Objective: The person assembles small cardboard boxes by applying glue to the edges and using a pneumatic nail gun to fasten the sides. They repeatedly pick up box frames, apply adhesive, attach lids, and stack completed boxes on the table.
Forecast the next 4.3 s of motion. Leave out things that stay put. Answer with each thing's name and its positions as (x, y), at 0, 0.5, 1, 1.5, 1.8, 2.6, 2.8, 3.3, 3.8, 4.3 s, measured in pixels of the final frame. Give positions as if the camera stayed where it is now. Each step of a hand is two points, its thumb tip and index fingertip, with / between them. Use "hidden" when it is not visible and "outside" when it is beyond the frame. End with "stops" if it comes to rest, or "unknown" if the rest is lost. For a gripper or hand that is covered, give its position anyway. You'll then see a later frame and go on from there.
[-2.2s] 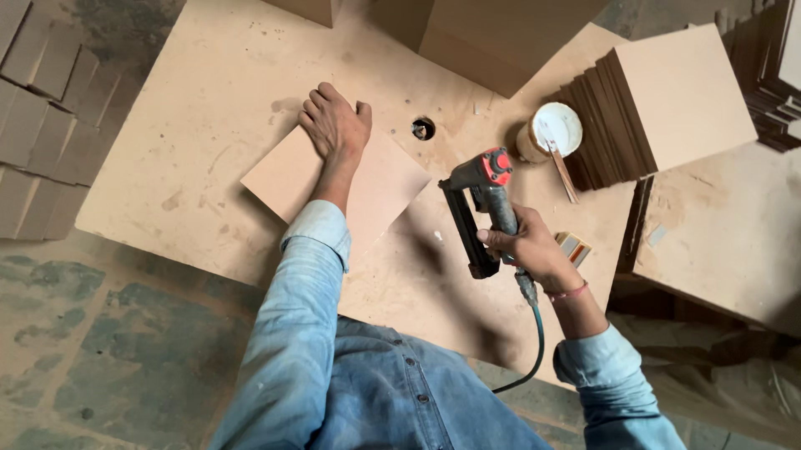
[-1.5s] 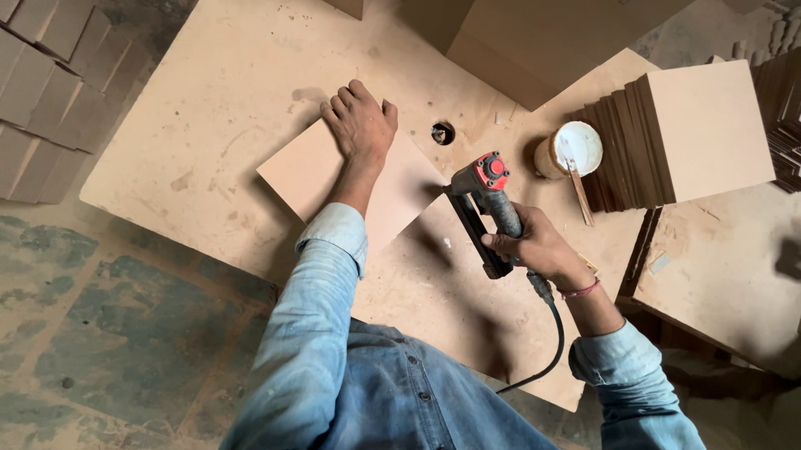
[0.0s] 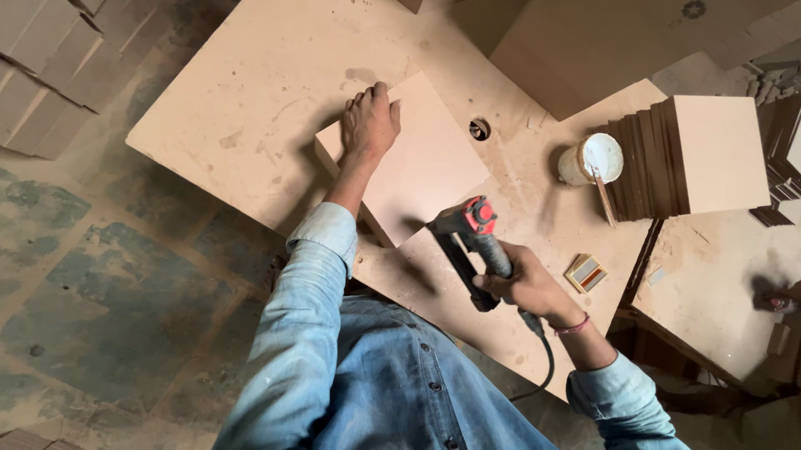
pneumatic nail gun: (472, 247) (470, 263) (568, 319) (544, 285) (512, 223) (506, 216) (510, 215) (493, 236) (478, 252) (455, 280)
square cardboard box: (402, 160) (402, 159) (450, 210) (383, 183) stops
left hand: (399, 103)/(384, 92) (413, 109)/(385, 92) (520, 231)/(522, 172) (431, 240)/(440, 200) (431, 231)/(435, 200) (433, 229)/(437, 203) (433, 230)/(435, 206) (419, 248)/(422, 220) (410, 257)/(411, 228) (391, 278)/(401, 230)
right hand: (478, 281)/(469, 251) (476, 297)/(470, 271) (553, 338)/(557, 322) (536, 310)/(538, 290) (508, 253)/(510, 233) (512, 247)/(508, 224) (514, 246)/(508, 221) (501, 271)/(495, 243) (488, 287)/(475, 255) (465, 317)/(454, 282)

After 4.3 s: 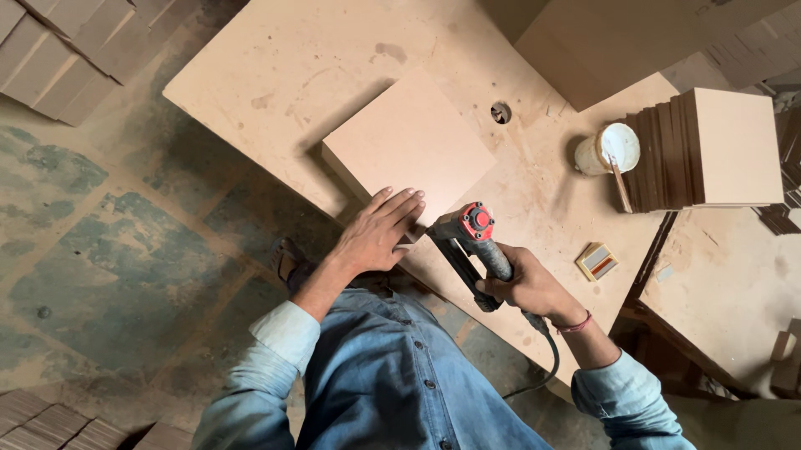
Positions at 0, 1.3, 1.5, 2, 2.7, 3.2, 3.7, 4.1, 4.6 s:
pneumatic nail gun: (472, 251) (478, 291) (457, 282) (433, 267) (395, 243) (504, 270) (534, 270) stops
square cardboard box: (408, 154) (436, 174) (436, 173) (435, 172) (436, 171) (434, 175) (431, 178) (470, 118) (423, 181)
left hand: (407, 249)/(421, 202) (369, 214)/(372, 194) (365, 209)/(370, 193) (366, 211)/(372, 196) (341, 210)/(370, 200) (340, 207)/(366, 196) (397, 142)/(395, 126) (373, 53)/(410, 55) (362, 190)/(359, 155)
right hand: (480, 287)/(471, 254) (457, 318)/(469, 297) (438, 312)/(451, 292) (414, 295)/(427, 275) (376, 277)/(391, 259) (487, 293)/(497, 283) (539, 277)/(544, 277) (533, 177)/(542, 135) (485, 256)/(496, 215)

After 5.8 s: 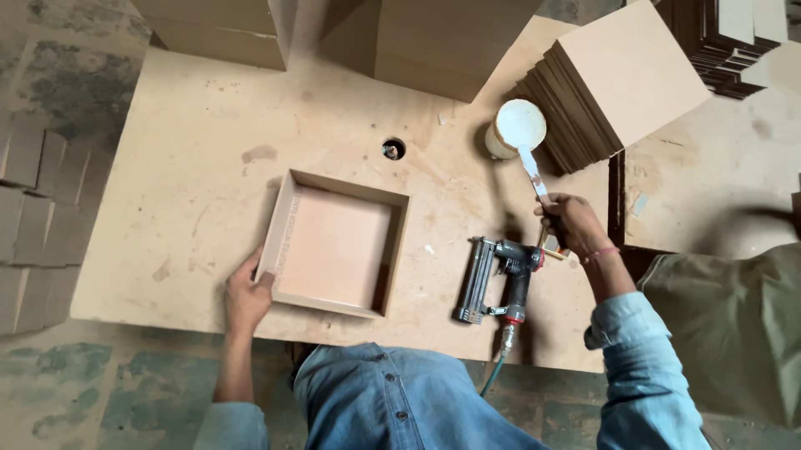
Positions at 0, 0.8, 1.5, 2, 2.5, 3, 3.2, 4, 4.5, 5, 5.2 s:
square cardboard box: (335, 244) (335, 234) (350, 246) (352, 248) (357, 253) (351, 259) (369, 257) (360, 255) stops
square cardboard lid panel: (633, 74) (633, 74) (633, 74) (633, 74) (633, 74) (633, 74) (633, 74) (633, 74) (633, 74) (650, 63) (647, 73)
glue spreader stick: (538, 185) (434, 248) (416, 325) (316, 353) (395, 348) (360, 356) (420, 359) (332, 353) (537, 161) stops
left hand: (270, 271)/(266, 246) (265, 265)/(259, 237) (269, 280)/(273, 266) (272, 265)/(293, 228) (353, 328)/(345, 318) (276, 267)/(302, 241) (311, 287)/(321, 259) (256, 258)/(265, 241) (336, 340)/(336, 301) (331, 327)/(317, 296) (341, 327)/(331, 294)
right hand: (549, 204)/(540, 200) (465, 257)/(439, 238) (431, 349)/(434, 326) (343, 389)/(340, 354) (397, 376)/(413, 358) (368, 382)/(377, 356) (411, 382)/(433, 364) (348, 392)/(349, 355) (541, 182)/(539, 177) (594, 118)/(616, 98) (588, 134)/(603, 112)

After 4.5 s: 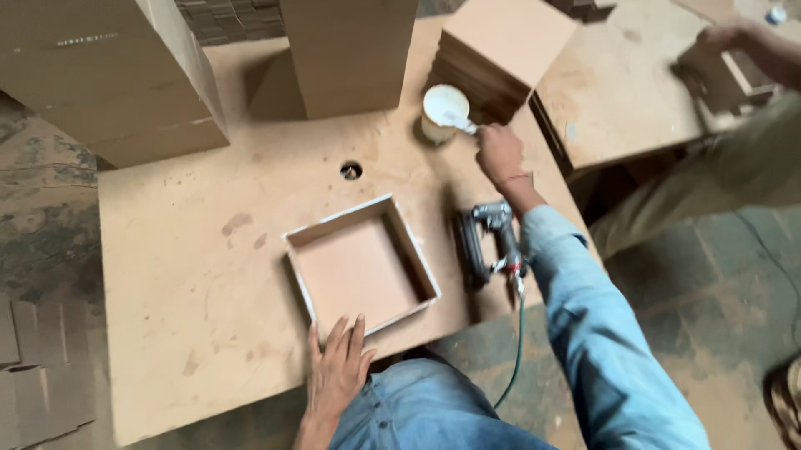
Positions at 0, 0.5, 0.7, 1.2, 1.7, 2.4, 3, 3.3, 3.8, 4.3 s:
pneumatic nail gun: (491, 238) (491, 238) (491, 238) (491, 238) (491, 238) (491, 238) (484, 230) (498, 246) (475, 323) (461, 333)
square cardboard box: (360, 267) (356, 274) (359, 271) (366, 295) (362, 266) stops
square cardboard lid panel: (511, 35) (520, 10) (523, 17) (343, 265) (324, 304) (368, 284) (364, 274) (352, 290) (312, 316) (306, 323)
left hand: (373, 351)/(359, 317) (364, 344)/(340, 322) (372, 337)/(351, 312) (386, 330)/(312, 288) (364, 334)/(312, 306) (352, 337)/(313, 313) (351, 340)/(313, 315) (354, 337)/(318, 312) (363, 337)/(325, 311) (361, 337)/(326, 310)
right hand: (482, 143)/(479, 141) (499, 77)/(508, 55) (500, 91)/(503, 69) (445, 218)/(441, 204) (423, 255)/(424, 238) (438, 297)/(437, 284) (495, 244)/(510, 240) (502, 262)/(497, 252) (482, 349)/(478, 326) (467, 358)/(472, 347)

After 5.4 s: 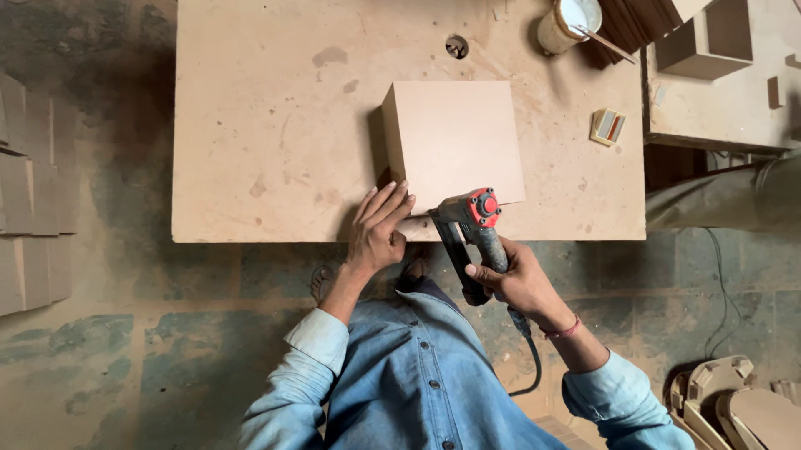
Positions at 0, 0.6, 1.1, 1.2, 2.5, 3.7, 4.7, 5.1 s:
pneumatic nail gun: (469, 239) (566, 209) (558, 184) (571, 156) (543, 154) (571, 161) (541, 178) (537, 176)
square cardboard box: (452, 148) (453, 150) (409, 144) (405, 142) (409, 138) (422, 134) (396, 133) (396, 133)
square cardboard lid panel: (457, 145) (458, 146) (411, 138) (406, 138) (410, 133) (425, 128) (399, 129) (399, 129)
left hand: (390, 229)/(411, 196) (409, 218)/(404, 179) (442, 63)/(395, 55) (437, 54)/(400, 50) (402, 73)/(376, 78) (472, 191)/(433, 162) (508, 217)/(505, 239) (492, 250)/(490, 271)
right hand: (465, 267)/(468, 250) (542, 225)/(550, 230) (548, 209)/(547, 199) (563, 180)/(559, 168) (556, 182)/(544, 163) (570, 189)/(567, 175) (545, 184)/(529, 180) (601, 142)/(603, 135)

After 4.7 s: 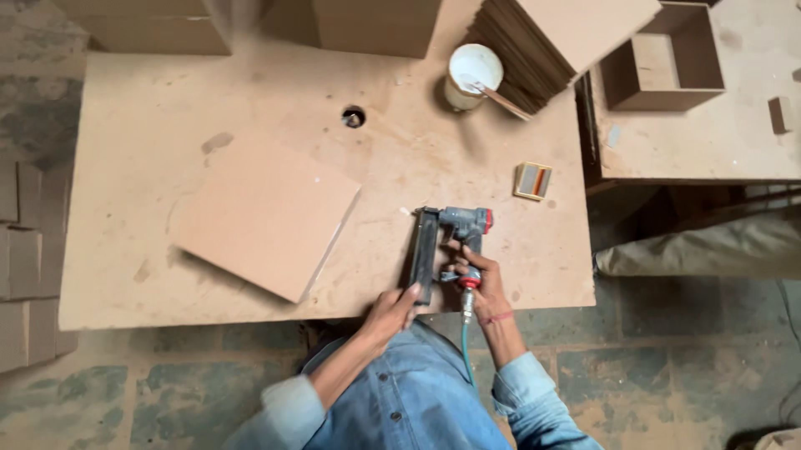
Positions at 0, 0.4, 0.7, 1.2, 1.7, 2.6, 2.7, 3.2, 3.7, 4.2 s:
orange nail strip: hidden hidden hidden (543, 184) (551, 206) (543, 234) (552, 233) (513, 284) (426, 226) (423, 223)
bunch of orange nail strips: hidden hidden hidden (550, 182) (556, 206) (530, 227) stops
left hand: (418, 288)/(419, 310) (397, 326)/(398, 348) (400, 333)/(403, 353) (409, 332)/(411, 356) (407, 332)/(410, 353) (407, 331)/(410, 353) (407, 331)/(410, 352) (414, 325)/(415, 347) (417, 323)/(417, 344) (415, 319)/(420, 336)
right hand: (468, 247)/(453, 243) (541, 194)/(544, 187) (530, 193)/(545, 168) (525, 203)/(547, 171) (543, 202)/(552, 199) (548, 241)/(555, 221) (554, 237)/(558, 225) (517, 282)/(518, 282) (442, 233)/(432, 226) (455, 244)/(433, 221)

